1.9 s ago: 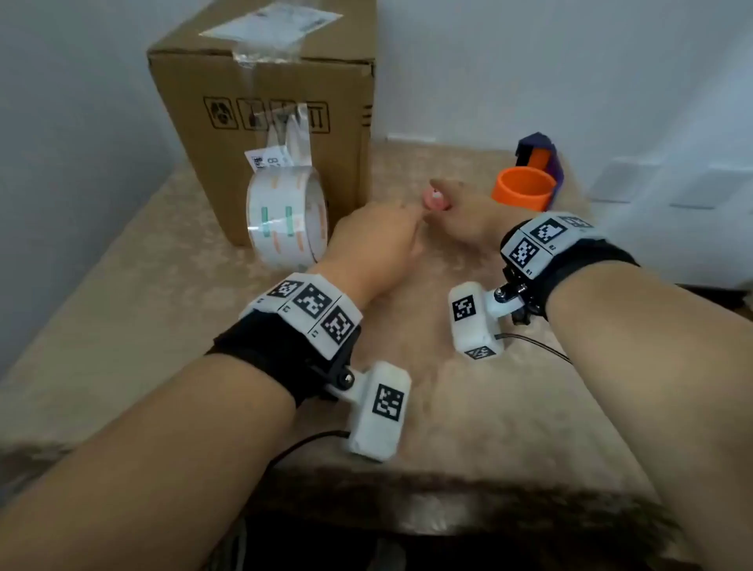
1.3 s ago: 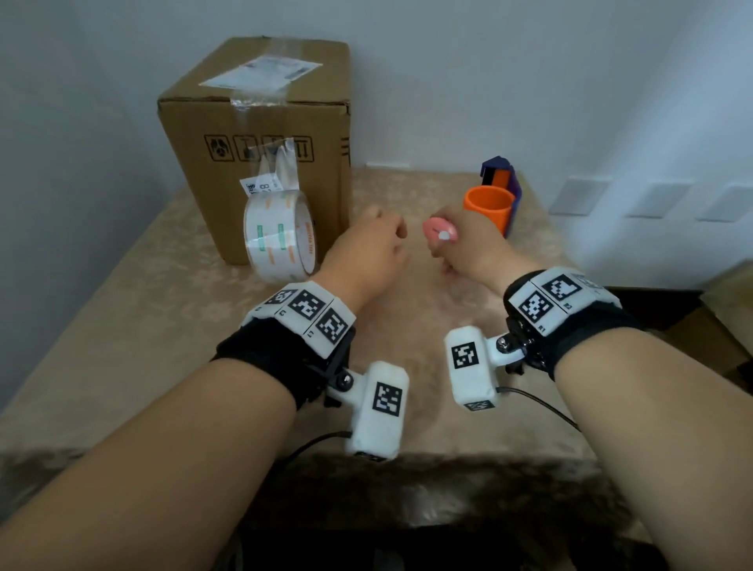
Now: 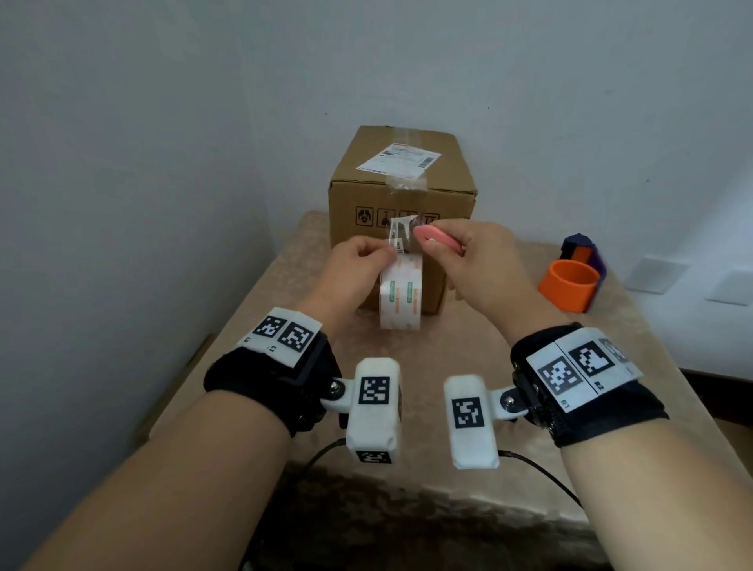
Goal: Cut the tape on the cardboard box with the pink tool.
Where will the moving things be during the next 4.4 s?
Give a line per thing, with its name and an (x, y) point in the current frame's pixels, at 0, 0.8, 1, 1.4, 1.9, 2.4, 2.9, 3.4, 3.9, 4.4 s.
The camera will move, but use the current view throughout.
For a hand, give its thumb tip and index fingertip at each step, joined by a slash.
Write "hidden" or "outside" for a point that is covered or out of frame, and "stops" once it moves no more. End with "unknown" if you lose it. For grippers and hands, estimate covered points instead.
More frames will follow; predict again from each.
pink oval cutter: (439, 239) (414, 242) (417, 247) (399, 243) (395, 243) (410, 246) (417, 247) (441, 241) (457, 245) (546, 293)
roll of transparent tape: (401, 291) (400, 296) (401, 295) (402, 296) (403, 296) (403, 294) (402, 294) (394, 300) (386, 316) (468, 337)
left hand: (394, 244)/(398, 244) (395, 249)/(395, 255) (394, 252)/(397, 254) (394, 250)/(397, 253) (394, 247)/(395, 251) (392, 247)/(395, 254) (392, 251)/(395, 254) (388, 253)/(386, 260) (386, 273)/(382, 280) (487, 309)/(488, 301)
right hand: (425, 235)/(416, 227) (414, 242)/(402, 234) (415, 244)/(413, 243) (400, 242)/(399, 238) (409, 245)/(399, 238) (414, 244)/(412, 238) (422, 244)/(417, 240) (438, 238)/(438, 234) (455, 244)/(446, 232) (532, 293)/(530, 274)

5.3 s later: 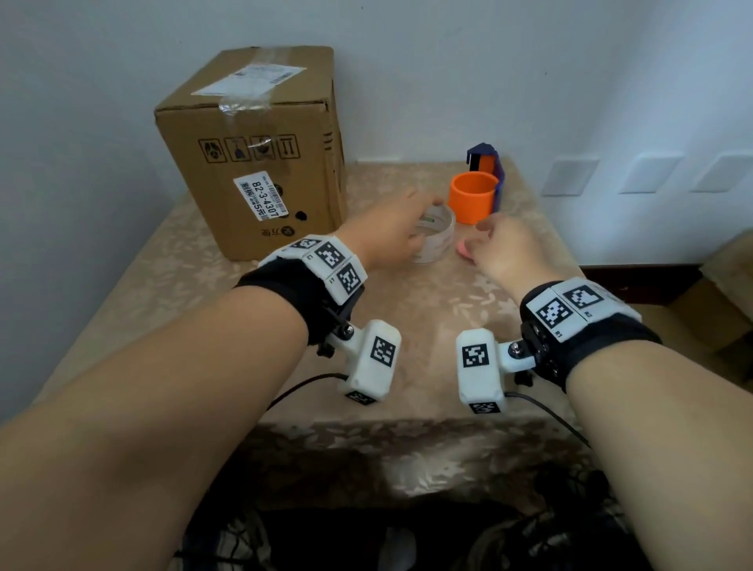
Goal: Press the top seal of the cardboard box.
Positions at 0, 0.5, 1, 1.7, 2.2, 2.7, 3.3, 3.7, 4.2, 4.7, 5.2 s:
roll of transparent tape: (432, 232) (412, 231) (390, 229) stops
left hand: (423, 231)/(440, 194) (293, 162)/(297, 140) (225, 181)/(219, 167) (241, 120)/(171, 93) (252, 176)/(158, 115) (248, 115)/(222, 115) (256, 116)/(246, 103) (287, 181)/(248, 126) (270, 156)/(257, 102) (262, 176)/(238, 132) (211, 133)/(201, 89)
right hand: (467, 240)/(476, 226) (367, 182)/(360, 153) (294, 184)/(286, 153) (266, 112)/(292, 82) (252, 150)/(288, 105) (262, 181)/(291, 108) (292, 197)/(290, 108) (299, 193)/(293, 108) (289, 189)/(292, 109) (261, 176)/(292, 112) (285, 131)/(286, 95)

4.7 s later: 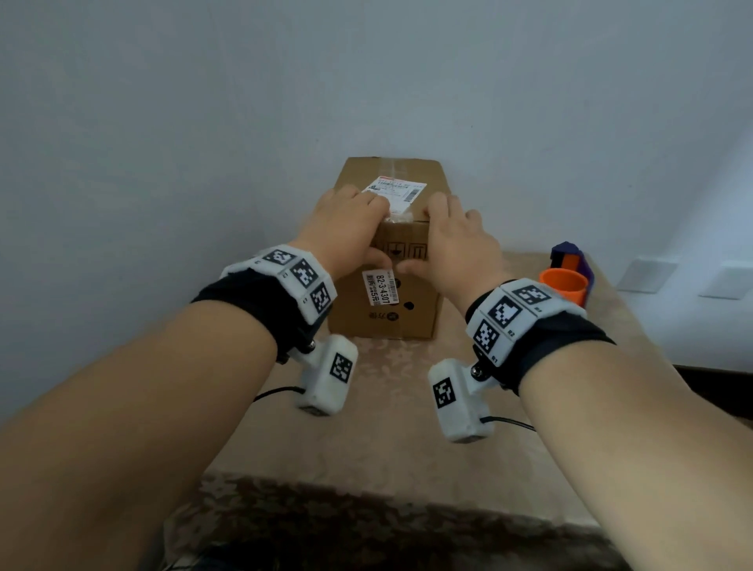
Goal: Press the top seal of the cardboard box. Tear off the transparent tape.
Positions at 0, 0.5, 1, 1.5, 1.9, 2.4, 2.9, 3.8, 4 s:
roll of transparent tape: (507, 321) (507, 321) (507, 321) (507, 321) (507, 321) (527, 324) (471, 306) (457, 312) (476, 318)
cardboard box: (389, 246) (392, 239) (325, 226) stops
left hand: (394, 261)/(378, 223) (367, 227)/(358, 190) (294, 203)/(286, 177) (364, 186)/(364, 175) (512, 301)/(513, 285) (514, 330)/(517, 328) (469, 294)/(470, 292) (451, 284)/(470, 296) (468, 310)/(492, 305)
right hand: (395, 262)/(429, 214) (428, 232)/(429, 202) (358, 220)/(356, 192) (433, 239)/(455, 181) (566, 296)/(569, 268) (538, 340)/(545, 294) (479, 308)/(485, 287) (461, 310)/(461, 276) (453, 335)/(471, 282)

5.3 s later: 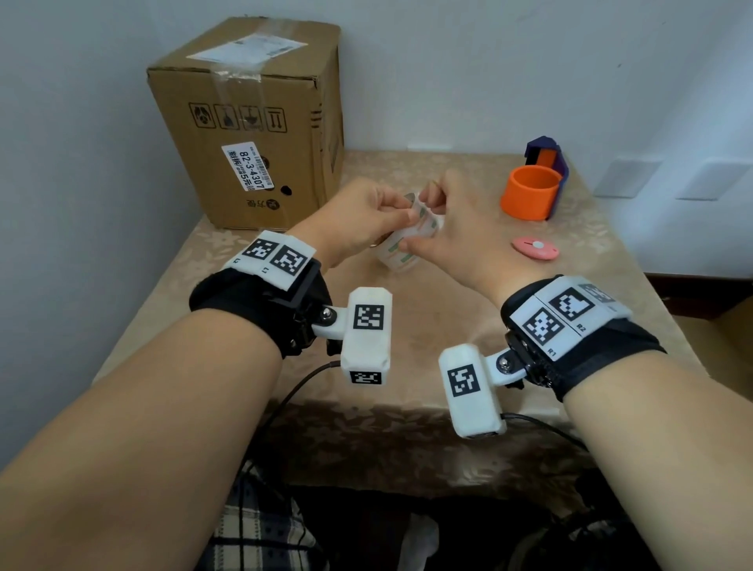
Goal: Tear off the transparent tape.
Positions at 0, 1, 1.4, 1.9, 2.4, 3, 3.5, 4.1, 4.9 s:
roll of transparent tape: (409, 235) (411, 232) (406, 234) (410, 239) (410, 236) (414, 233) (401, 230) (396, 229) (407, 222)
left hand: (416, 213)/(423, 217) (419, 216)/(423, 222) (416, 215)/(421, 218) (425, 221)/(428, 225) (421, 223)/(423, 223) (417, 233)/(416, 229) (409, 223)/(412, 201) (403, 216)/(413, 199) (409, 206)/(414, 195)
right hand: (404, 243)/(427, 207) (408, 238)/(425, 193) (408, 226)/(423, 184) (438, 203)/(432, 200) (440, 213)/(436, 222) (440, 215)/(441, 215) (437, 206)/(446, 184) (425, 204)/(429, 205) (445, 174)/(449, 165)

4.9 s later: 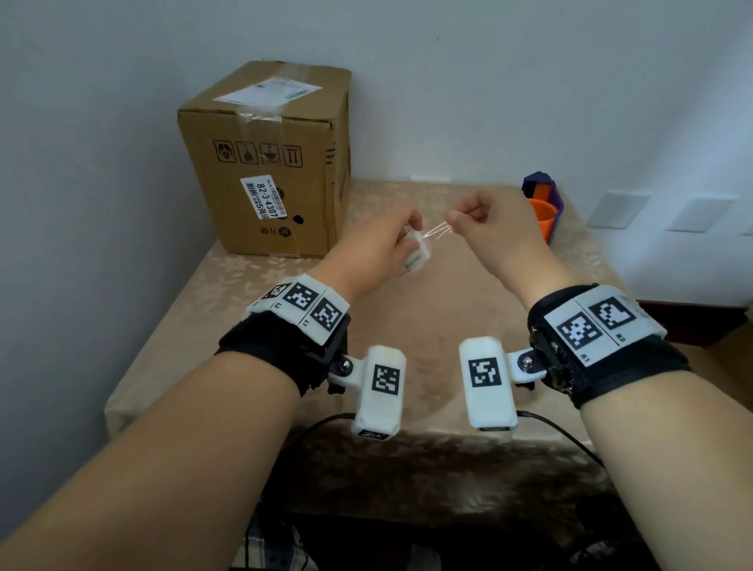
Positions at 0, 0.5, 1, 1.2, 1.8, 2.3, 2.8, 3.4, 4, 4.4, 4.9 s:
roll of transparent tape: (411, 250) (396, 253) (404, 230) (406, 232) (413, 253) (405, 266) (399, 259) (407, 263) (403, 248) (417, 239) (410, 237)
left hand: (415, 237)/(420, 227) (404, 235)/(410, 227) (403, 204)/(413, 199) (403, 210)/(419, 204) (431, 207)/(430, 212) (428, 214)/(427, 219) (418, 203)/(421, 207) (429, 207)/(435, 210) (442, 205)/(410, 187) (439, 204)/(439, 202) (426, 205)/(425, 195)
right hand: (449, 209)/(453, 200) (430, 225)/(423, 209) (433, 214)/(431, 199) (437, 212)/(433, 212) (460, 182)/(444, 189) (450, 192)/(446, 190) (438, 203)/(435, 193) (436, 199)/(441, 179) (442, 184)/(439, 192) (447, 178)/(446, 180) (444, 183)/(441, 177)

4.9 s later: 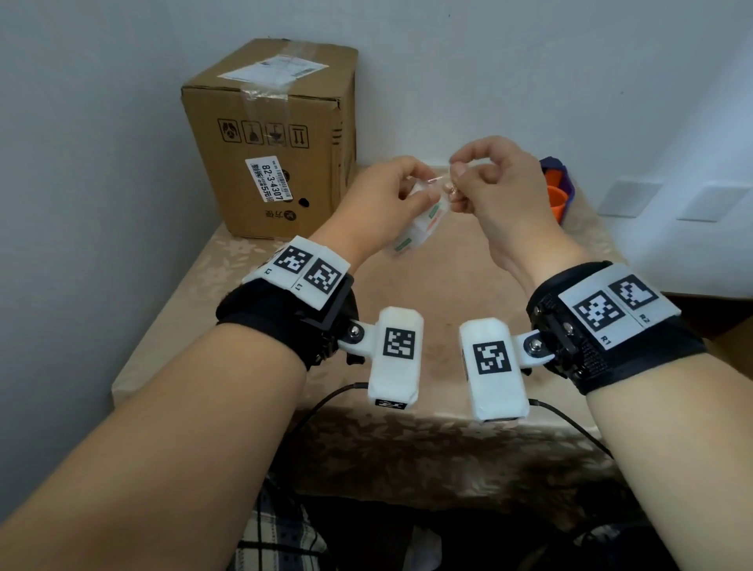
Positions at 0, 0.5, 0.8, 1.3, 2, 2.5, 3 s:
pink oval cutter: (535, 264) (535, 264) (535, 264) (535, 264) (535, 264) (535, 264) (492, 238)
roll of transparent tape: (419, 220) (415, 219) (424, 224) (444, 192) (405, 185) stops
left hand: (436, 187)/(434, 178) (434, 187)/(431, 179) (446, 197)/(443, 182) (457, 191)/(447, 191) (425, 196)/(416, 193) (439, 208)/(431, 203) (427, 211)/(422, 210)
right hand: (455, 164)/(452, 158) (440, 183)/(428, 179) (454, 182)/(442, 184) (463, 184)/(457, 188) (469, 185)/(462, 191) (536, 235)/(544, 250) (500, 240)/(498, 239)

